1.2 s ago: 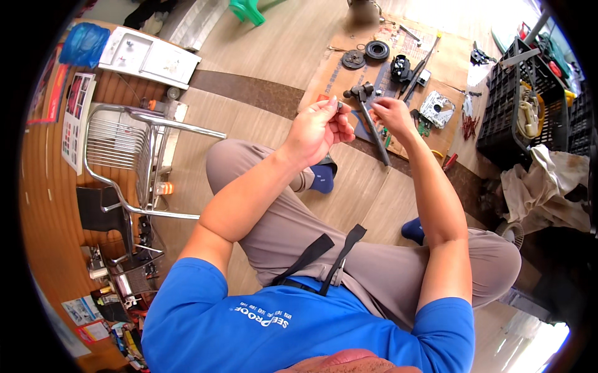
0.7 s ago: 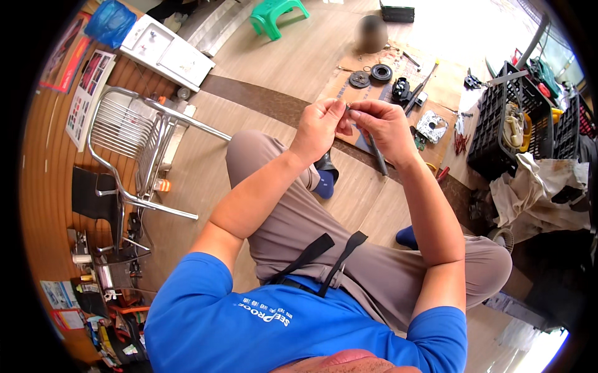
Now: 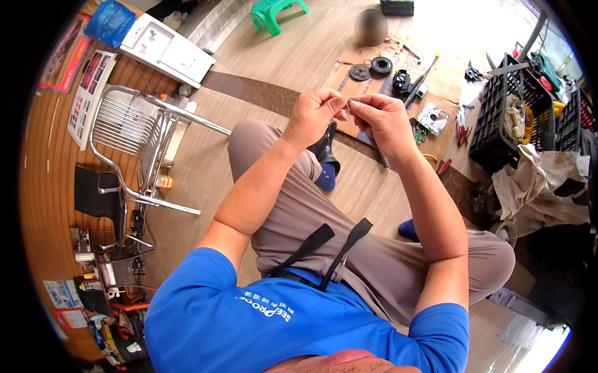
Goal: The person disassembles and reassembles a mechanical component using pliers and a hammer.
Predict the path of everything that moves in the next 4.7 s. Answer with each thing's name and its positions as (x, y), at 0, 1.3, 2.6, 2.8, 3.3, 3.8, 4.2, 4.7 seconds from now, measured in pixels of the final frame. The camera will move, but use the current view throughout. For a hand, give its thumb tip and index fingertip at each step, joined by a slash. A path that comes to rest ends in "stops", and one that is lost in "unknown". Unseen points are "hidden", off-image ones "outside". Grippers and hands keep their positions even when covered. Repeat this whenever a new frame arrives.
left hand: (342, 98)/(344, 106) (331, 87)/(336, 107) (343, 96)/(347, 106) (344, 98)/(348, 108) (337, 94)/(347, 107) stops
right hand: (351, 103)/(348, 106) (349, 99)/(347, 97) (352, 101)/(349, 103) (353, 102)/(352, 102) (352, 101)/(349, 103) (375, 92)/(375, 87) (356, 100)/(350, 97) (356, 101)/(351, 100)

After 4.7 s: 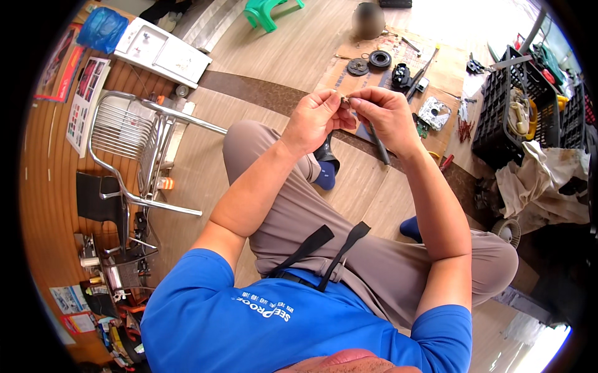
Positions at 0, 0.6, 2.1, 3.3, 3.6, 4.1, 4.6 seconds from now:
left hand: (334, 92)/(346, 105) (340, 99)/(348, 99) (344, 101)/(348, 94) (338, 93)/(344, 95) (337, 93)/(344, 95) (341, 95)/(346, 100) (327, 93)/(338, 97)
right hand: (352, 101)/(347, 100) (355, 96)/(351, 97) (356, 94)/(351, 104) (350, 100)/(348, 102) (349, 101)/(346, 103) (353, 103)/(354, 101) (394, 96)/(395, 96)

